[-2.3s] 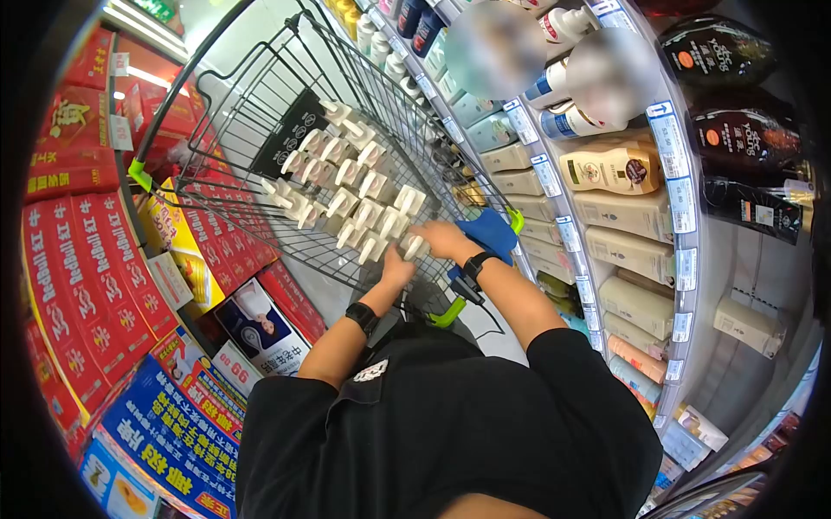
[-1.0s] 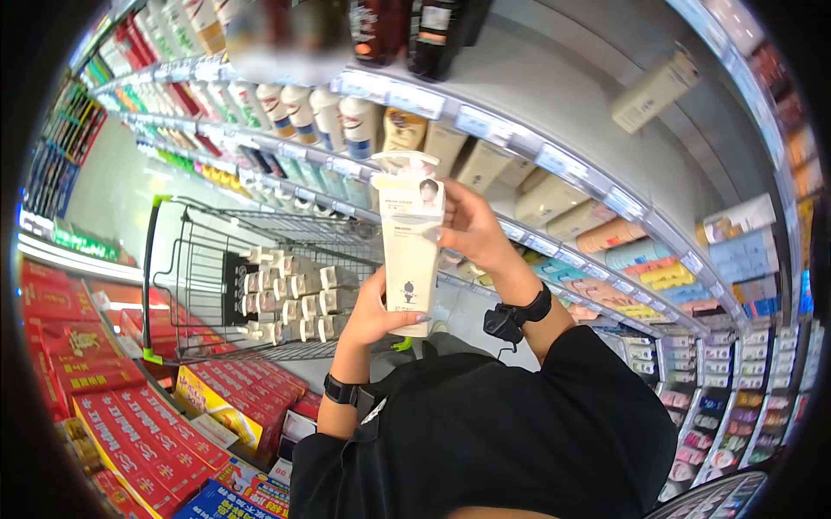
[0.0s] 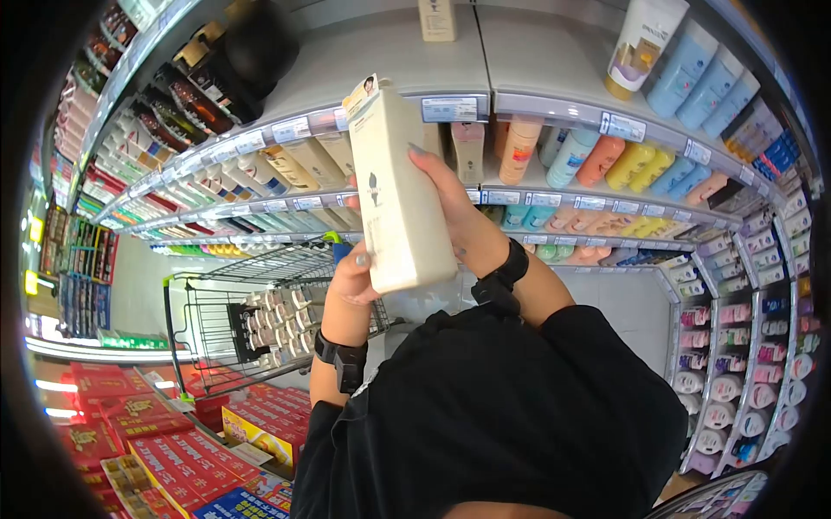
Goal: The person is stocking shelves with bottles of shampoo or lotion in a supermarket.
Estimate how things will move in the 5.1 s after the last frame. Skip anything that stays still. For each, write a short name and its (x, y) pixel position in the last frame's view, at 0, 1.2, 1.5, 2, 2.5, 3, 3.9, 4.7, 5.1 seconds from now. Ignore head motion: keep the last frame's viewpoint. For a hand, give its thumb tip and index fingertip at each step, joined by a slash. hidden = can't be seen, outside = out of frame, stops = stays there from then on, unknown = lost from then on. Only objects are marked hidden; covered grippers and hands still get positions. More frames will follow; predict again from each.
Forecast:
cream pump bottle with portrait tag: (396, 188) (435, 151) (430, 172) (432, 178) (432, 175) (455, 178) (369, 28) outside outside
left hand: (362, 258)/(408, 215) (424, 230)/(426, 184) (390, 265)/(448, 217) (380, 263)/(450, 236) (383, 238)/(454, 233) (438, 209)/(466, 251) (389, 85)/(360, 43) (389, 51)/(365, 24) (412, 57)/(386, 28)
right hand: (412, 145)/(359, 154) (430, 168)/(469, 113) (435, 195)/(466, 103) (438, 197)/(468, 108) (434, 191)/(472, 106) (494, 200)/(402, 174) (349, 72)/(369, 19) (348, 22)/outside (372, 21)/outside

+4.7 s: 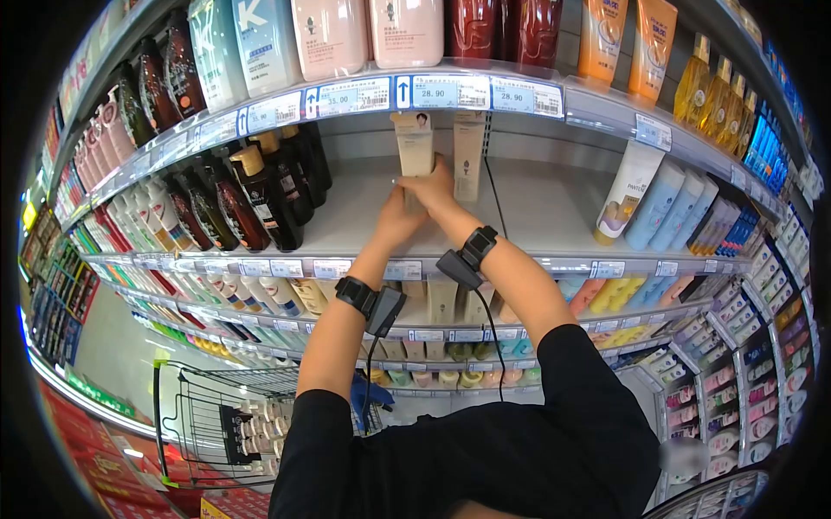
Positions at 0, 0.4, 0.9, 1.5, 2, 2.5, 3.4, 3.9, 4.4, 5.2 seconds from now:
cream pump bottle with portrait tag: (415, 153) (438, 155) (466, 157) (468, 155) (466, 165) stops
cream pump bottle with blue portrait tag: hidden hidden hidden hidden hidden (292, 413) (298, 414) (275, 392) (264, 358) (432, 339)
left hand: (430, 212)/(408, 180) (450, 222)/(428, 188) (476, 231)/(454, 191) (474, 227)/(445, 183) (400, 293)/(398, 266) (311, 429)/(290, 423) (314, 420)/(294, 417) (282, 405)/(262, 385) (278, 385)/(280, 362) (416, 418)/(440, 355)
right hand: (399, 179)/(422, 156) (420, 183)/(448, 160) (447, 191)/(482, 166) (451, 179)/(483, 149) (439, 285)/(465, 250) (322, 417)/(302, 408) (306, 408)/(293, 411) (290, 396)/(276, 386) (259, 344)/(254, 309) (434, 358)/(422, 306)

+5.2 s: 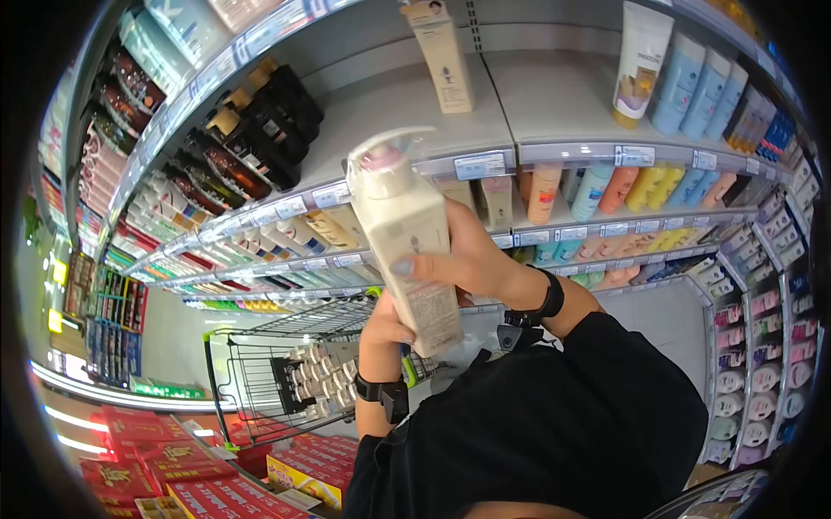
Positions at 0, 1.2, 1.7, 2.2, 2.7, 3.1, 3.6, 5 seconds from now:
cream pump bottle with blue portrait tag: (409, 247) (418, 204) (398, 149) (336, 98) (338, 80) (344, 86) stops
cream pump bottle: hidden hidden hidden hidden hidden hidden (403, 366) (408, 336)
left hand: (407, 340)/(439, 266) (456, 278)/(430, 222) (420, 218)/(389, 175) (375, 136)/(348, 114) (371, 116)/(343, 103) (315, 213)/(297, 197) (345, 372)/(331, 368) (346, 369)/(321, 351)
right hand: (398, 267)/(387, 210) (438, 211)/(445, 159) (388, 181)/(410, 120) (341, 122)/(340, 65) (337, 93)/(346, 51) (340, 178)/(340, 146) (361, 358)/(346, 355) (331, 349)/(316, 338)

